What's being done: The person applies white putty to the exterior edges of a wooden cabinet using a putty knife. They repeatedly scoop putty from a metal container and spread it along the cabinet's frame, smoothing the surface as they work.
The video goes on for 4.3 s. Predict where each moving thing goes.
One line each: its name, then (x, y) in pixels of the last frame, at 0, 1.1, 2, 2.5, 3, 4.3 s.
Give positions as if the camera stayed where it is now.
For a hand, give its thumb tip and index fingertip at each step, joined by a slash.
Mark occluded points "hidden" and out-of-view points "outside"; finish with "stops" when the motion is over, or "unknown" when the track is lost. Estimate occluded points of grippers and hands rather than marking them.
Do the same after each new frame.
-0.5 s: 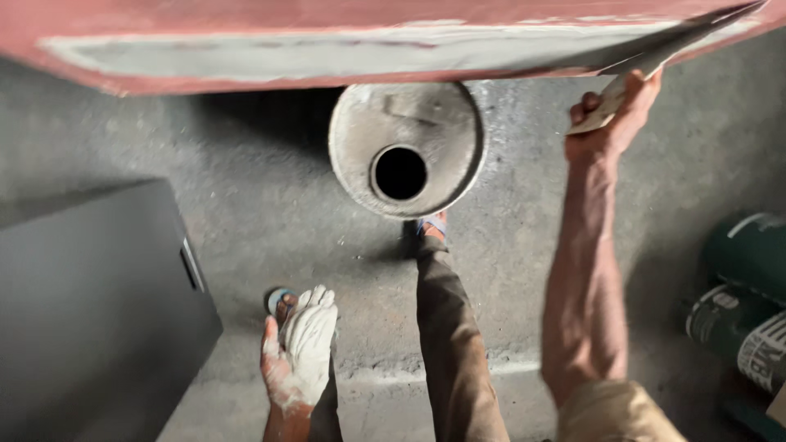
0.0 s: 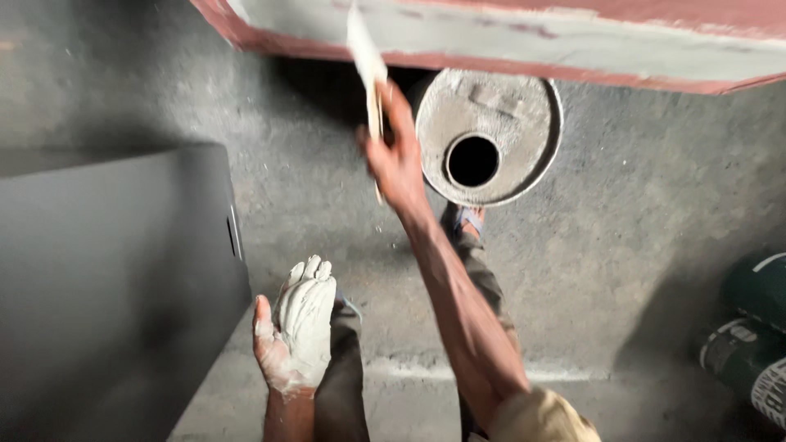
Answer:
wide putty knife: (372, 86) (481, 294) (656, 379) (511, 377) (564, 365) (511, 372)
lump of white putty: (307, 319) (380, 281) (619, 349) (471, 333) (550, 312) (482, 400)
left hand: (258, 298)/(302, 266) (346, 252)/(405, 228) outside/(719, 83) (247, 162)/(445, 94) (395, 326)/(478, 257) (487, 283)/(454, 230)
right hand: (381, 141)/(404, 86) (501, 330)/(480, 270) (720, 333)/(677, 393) (579, 335)/(501, 385) (664, 359)/(563, 361) (617, 382)/(520, 329)

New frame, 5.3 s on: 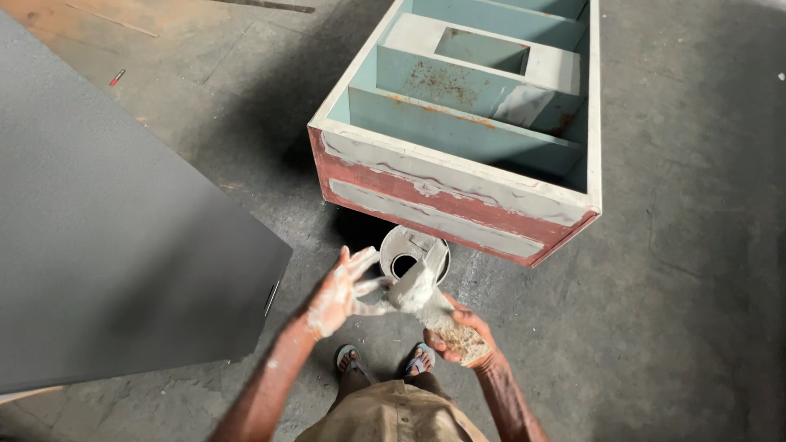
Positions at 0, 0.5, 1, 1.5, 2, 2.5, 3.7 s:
wide putty knife: (432, 307) (400, 365) (360, 305) (389, 323) (425, 355) (413, 295) (393, 315)
lump of white putty: (414, 289) (377, 382) (350, 327) (316, 291) (330, 302) (394, 262) (384, 300)
left hand: (344, 252)/(375, 253) (385, 297)/(396, 308) (328, 284)/(372, 274) (277, 258)/(328, 239) (316, 251)/(374, 264) (391, 212)/(434, 233) (332, 228)/(377, 238)
right hand: (454, 323)/(425, 298) (425, 368)/(393, 355) (380, 354)/(365, 301) (395, 354)/(385, 314) (436, 346)/(423, 337) (430, 302)/(413, 282) (434, 311)/(384, 308)

